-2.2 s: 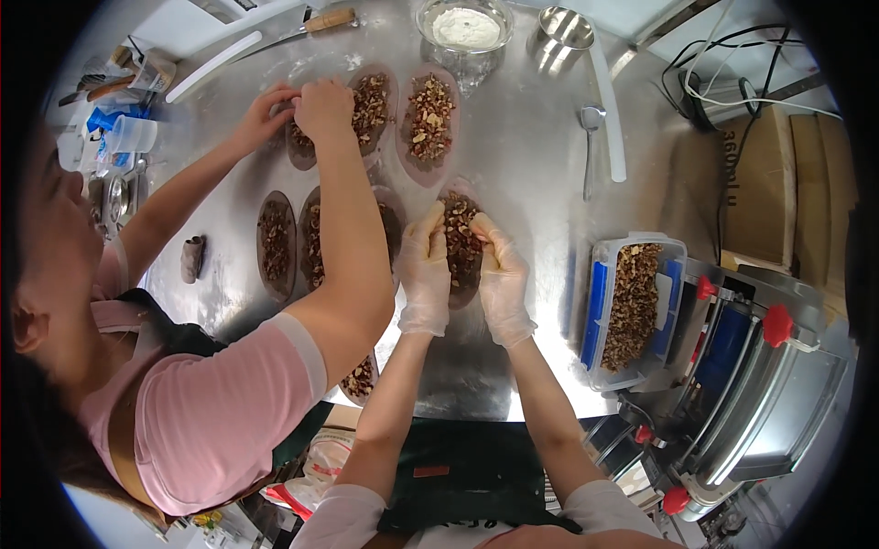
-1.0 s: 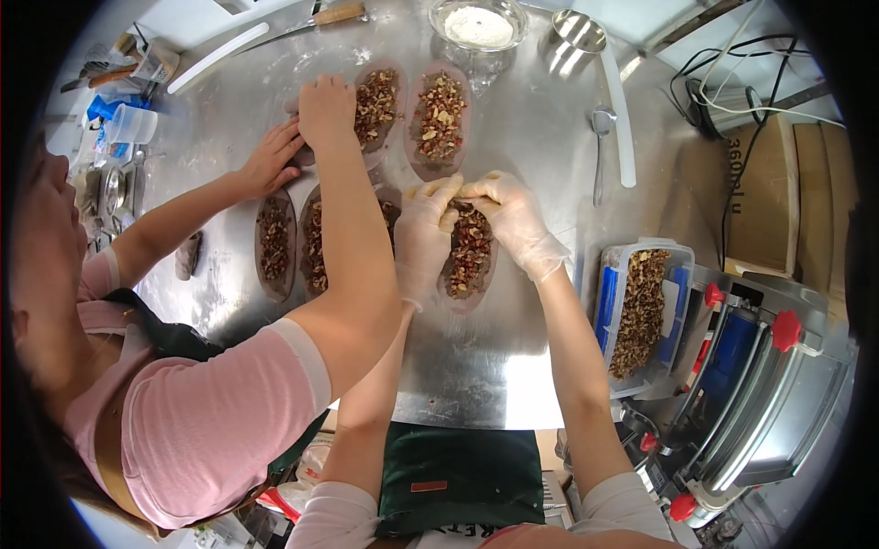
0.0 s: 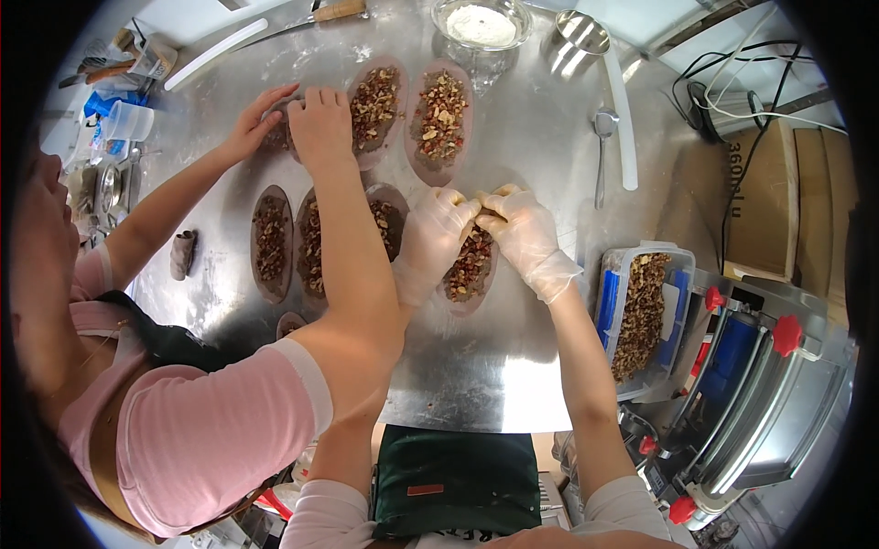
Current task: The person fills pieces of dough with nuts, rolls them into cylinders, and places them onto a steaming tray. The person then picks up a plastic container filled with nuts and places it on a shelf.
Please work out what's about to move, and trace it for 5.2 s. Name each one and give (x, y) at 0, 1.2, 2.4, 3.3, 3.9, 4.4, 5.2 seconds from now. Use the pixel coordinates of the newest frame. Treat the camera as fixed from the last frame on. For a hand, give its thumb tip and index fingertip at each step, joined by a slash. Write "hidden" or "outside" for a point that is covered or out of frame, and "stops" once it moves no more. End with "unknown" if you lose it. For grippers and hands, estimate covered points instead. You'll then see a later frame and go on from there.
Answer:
purple dough piece with nut filling: (470, 257) (472, 264) (472, 279) stops
left hand: (467, 217)/(476, 200) (468, 261)/(477, 226) (469, 301)/(474, 252) (466, 302)/(471, 251) (466, 298)/(470, 247) (467, 299)/(471, 249) (439, 299)/(435, 236)
right hand: (485, 216)/(479, 201) (484, 255)/(484, 228) (481, 297)/(479, 257) (509, 283)/(504, 263) (477, 307)/(479, 297) (475, 310)/(477, 300) (482, 298)/(482, 258)

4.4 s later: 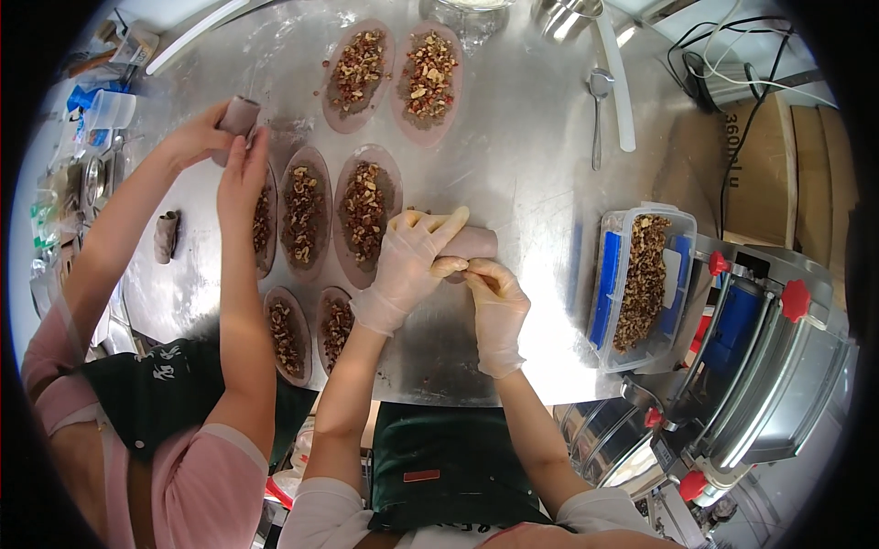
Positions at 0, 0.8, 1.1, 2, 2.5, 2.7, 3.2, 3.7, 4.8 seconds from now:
left hand: (463, 265)/(466, 211) (433, 265)/(427, 198) (413, 241)/(439, 195) (429, 281)/(427, 266) (451, 280)/(453, 267) (441, 282)/(427, 261) (448, 273)/(416, 244) (412, 261)/(400, 230) (422, 260)/(421, 221)
right hand: (471, 277)/(473, 266) (479, 264)/(477, 221) stops

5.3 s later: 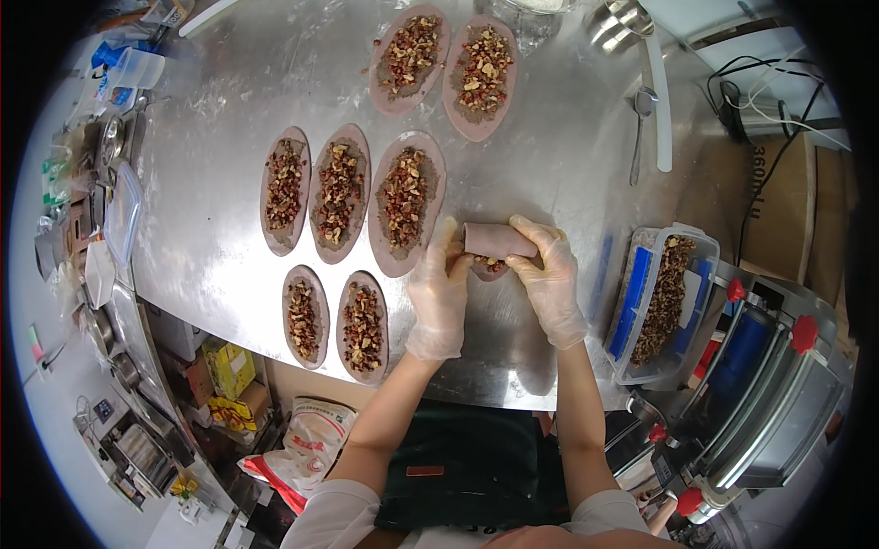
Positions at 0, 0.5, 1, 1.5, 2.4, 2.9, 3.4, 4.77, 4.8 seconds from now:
purple dough piece with nut filling: (497, 242) (497, 234) (496, 236) (502, 255) (489, 284) (481, 284) (486, 296) (612, 463) (617, 466)
left hand: (464, 259)/(451, 226) (464, 261)/(455, 242) (481, 269)/(487, 255) (484, 275)/(507, 218) (477, 313)/(496, 245) (460, 327)/(427, 247) (453, 320)/(426, 271) (600, 458)/(604, 441) (607, 463)/(612, 446)
right hand: (508, 260)/(517, 220) (514, 247)/(520, 211) (509, 251)/(517, 214) (502, 272)/(516, 229) (494, 308)/(496, 255) (484, 313)/(484, 253) (487, 314)/(493, 267) (596, 466)/(618, 461) (603, 470)/(621, 465)

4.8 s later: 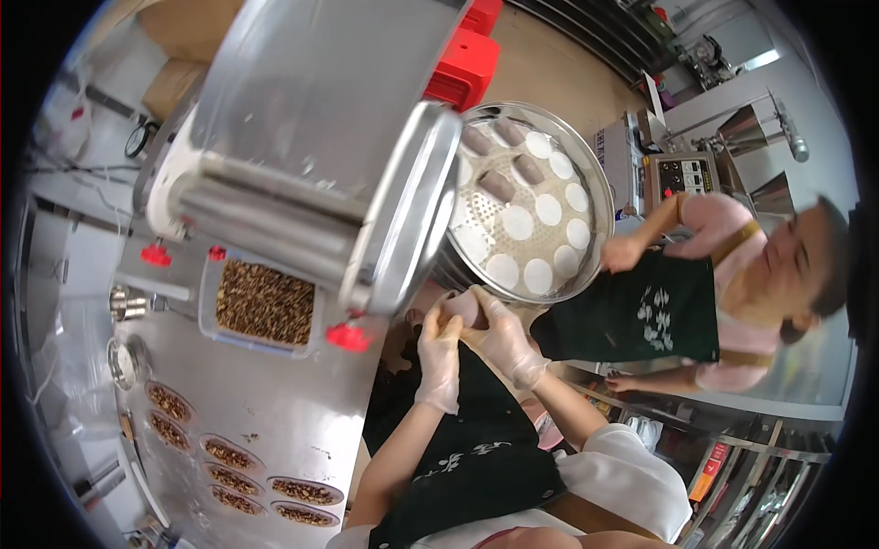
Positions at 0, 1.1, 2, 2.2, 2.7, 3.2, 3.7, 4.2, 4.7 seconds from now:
purple dough piece with nut filling: (461, 307) (513, 228) (522, 225) stops
rolled purple dough cylinder: (475, 140) (475, 140) (473, 147) (489, 165) stops
rolled purple dough cylinder: (508, 132) (508, 132) (508, 132) (504, 133) (505, 135) (506, 137) (498, 155) stops
left hand: (453, 321)/(445, 303) (510, 241)/(504, 232) (501, 280)/(495, 259) (495, 287)/(489, 266) (488, 291)/(482, 275) (469, 311)/(462, 292) (401, 379)/(392, 372) (360, 439)/(349, 431) (377, 458)/(363, 453)
right hand: (456, 331)/(473, 291) (512, 242)/(522, 214) (469, 156)/(476, 142) (490, 138)/(500, 129) (499, 143)/(512, 134) (511, 139)/(518, 131) (480, 318)/(471, 316) (354, 388)/(345, 380) (256, 392)/(252, 390)

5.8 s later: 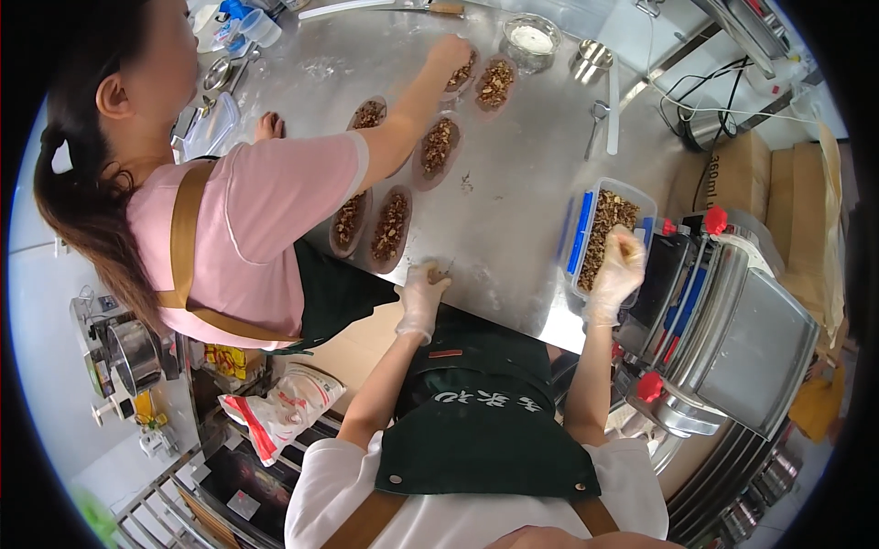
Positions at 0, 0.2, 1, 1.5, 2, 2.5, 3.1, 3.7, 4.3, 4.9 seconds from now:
clear plastic container of nuts with blue clips: (608, 242) (608, 242) (608, 242) (608, 242) (607, 243) (578, 253) (509, 312) (357, 395) (256, 392) (185, 251)
left hand: (444, 278)/(437, 269) (444, 271)/(440, 264) (431, 173)/(430, 173) (425, 162)/(427, 158) (446, 266)/(448, 262) (465, 274)/(466, 271) (409, 371)/(410, 366) (341, 436)/(343, 429) (252, 416)/(249, 396) (185, 278)/(189, 272)
right hand: (610, 237)/(614, 234) (539, 252)/(542, 248) (499, 267)/(499, 254) (514, 297)/(513, 287) (592, 287)/(583, 285) (568, 304)/(562, 302) (549, 350)/(544, 341) (412, 402)/(412, 388) (287, 369)/(290, 364) (226, 265)/(235, 256)

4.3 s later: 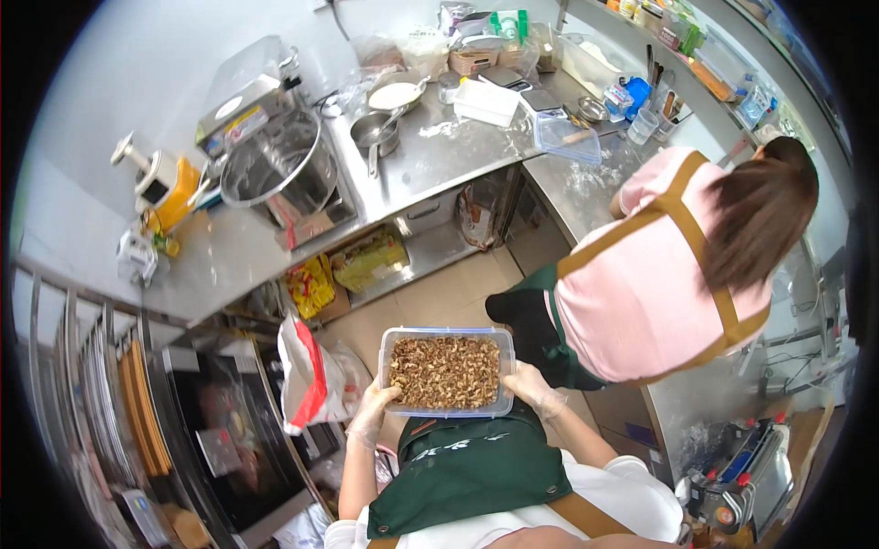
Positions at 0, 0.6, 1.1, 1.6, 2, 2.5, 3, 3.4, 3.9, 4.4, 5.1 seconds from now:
clear plastic container of nuts with blue clips: (445, 372) (451, 175) (468, 135) (468, 135) (468, 135) (468, 135) (468, 135) (473, 147) (476, 149) (547, 155) (629, 127)
clear plastic lid with blue rim: (567, 139) (567, 139) (567, 139) (555, 159) (554, 146) (462, 151) (475, 160) (472, 164) (474, 161) (544, 175) (621, 159)
left hand: (400, 390)/(396, 364) (423, 192)/(425, 191) (486, 152)/(488, 131) (536, 157)/(523, 156) (522, 148)/(521, 146) (422, 170)/(408, 158) (437, 168)/(418, 153) (456, 149)/(462, 151) (452, 157)/(457, 145) (521, 162)/(522, 163) (600, 137)/(609, 130)
right hand: (503, 378)/(499, 373) (522, 242)/(524, 243) (563, 200)/(565, 202) (573, 140)/(578, 138) (595, 158)/(594, 165) (497, 160)/(509, 154) (515, 157)/(526, 158) (491, 187)/(487, 195) (478, 182)/(485, 198) (554, 195)/(563, 204) (628, 177)/(651, 186)

